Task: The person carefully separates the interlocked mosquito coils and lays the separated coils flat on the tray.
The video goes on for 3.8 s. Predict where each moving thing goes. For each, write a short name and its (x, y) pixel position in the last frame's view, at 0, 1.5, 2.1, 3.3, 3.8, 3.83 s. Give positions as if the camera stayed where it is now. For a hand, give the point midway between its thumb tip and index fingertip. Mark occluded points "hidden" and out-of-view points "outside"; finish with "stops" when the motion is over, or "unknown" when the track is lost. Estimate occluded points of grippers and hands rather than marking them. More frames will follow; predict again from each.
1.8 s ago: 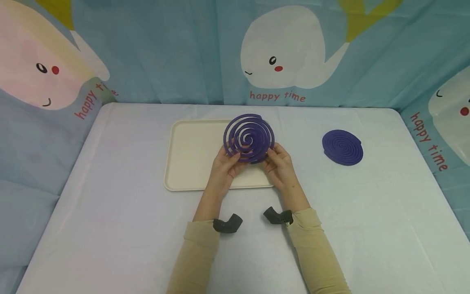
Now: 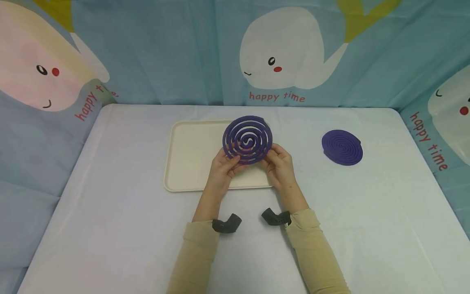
purple spiral mosquito coil: (245, 139) (229, 135) (216, 132) (208, 139) (203, 133) (202, 132)
left hand: (233, 149) (220, 145) (209, 144) (205, 148) (200, 145) (199, 145)
right hand: (261, 147) (260, 147) (260, 146) (260, 144) (257, 137) (256, 136)

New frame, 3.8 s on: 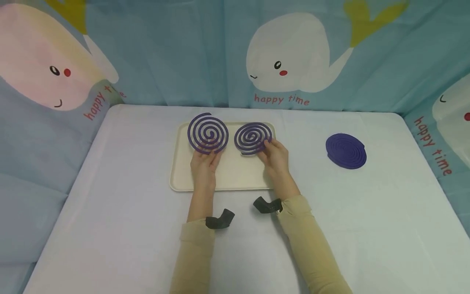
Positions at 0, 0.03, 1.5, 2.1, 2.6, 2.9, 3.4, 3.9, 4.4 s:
purple interlocked double mosquito coil: (346, 151) (346, 151) (346, 151) (346, 151) (346, 151) (346, 151) (346, 151) (348, 153) (349, 160)
left hand: (206, 146) (204, 146) (186, 144) (207, 143) (296, 149) (314, 150) (321, 146) (325, 145) (336, 155)
right hand: (262, 138) (261, 138) (269, 134) (309, 139) (350, 142) (366, 146) (369, 152) (367, 154) (363, 154)

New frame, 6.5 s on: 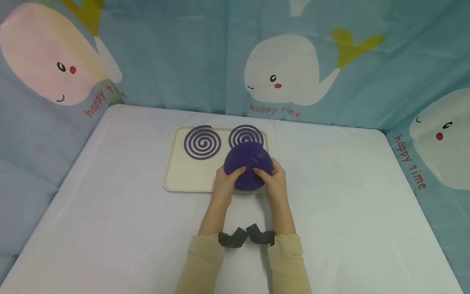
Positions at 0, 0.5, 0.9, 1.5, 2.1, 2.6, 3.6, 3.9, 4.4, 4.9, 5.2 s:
left hand: (237, 164) (239, 167) (237, 165) (238, 168) (239, 169) (239, 168) (228, 164) (227, 163) (236, 158) stops

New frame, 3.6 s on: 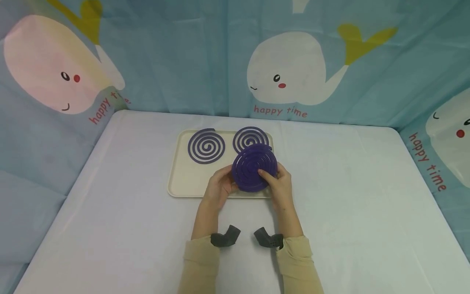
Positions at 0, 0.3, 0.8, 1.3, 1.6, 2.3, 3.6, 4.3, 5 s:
left hand: (231, 169) (229, 168) (239, 162) (241, 165) (240, 164) stops

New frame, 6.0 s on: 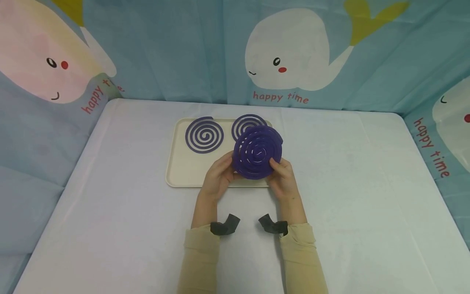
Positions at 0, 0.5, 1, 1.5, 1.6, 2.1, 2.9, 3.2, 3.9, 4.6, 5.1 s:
purple interlocked double mosquito coil: (257, 153) (250, 154) (250, 143) (252, 141) (254, 143) (252, 143) (248, 145) stops
left hand: (233, 155) (232, 154) (232, 142) (233, 140) (235, 141) (233, 141) (235, 140) (235, 142) (240, 144) stops
right hand: (264, 157) (256, 160) (259, 148) (265, 146) (266, 148) (264, 151) (258, 152) (257, 154) (263, 150) stops

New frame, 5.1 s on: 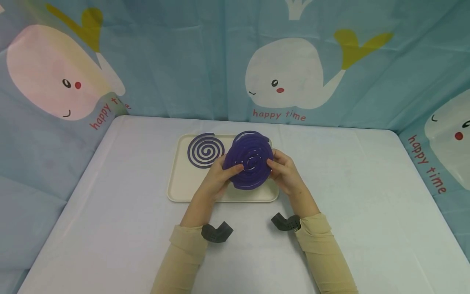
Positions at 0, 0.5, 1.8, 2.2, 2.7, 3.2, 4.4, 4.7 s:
right hand: (263, 160) (264, 159) (251, 164) (250, 167) (253, 166) (255, 166) (256, 161) (259, 157)

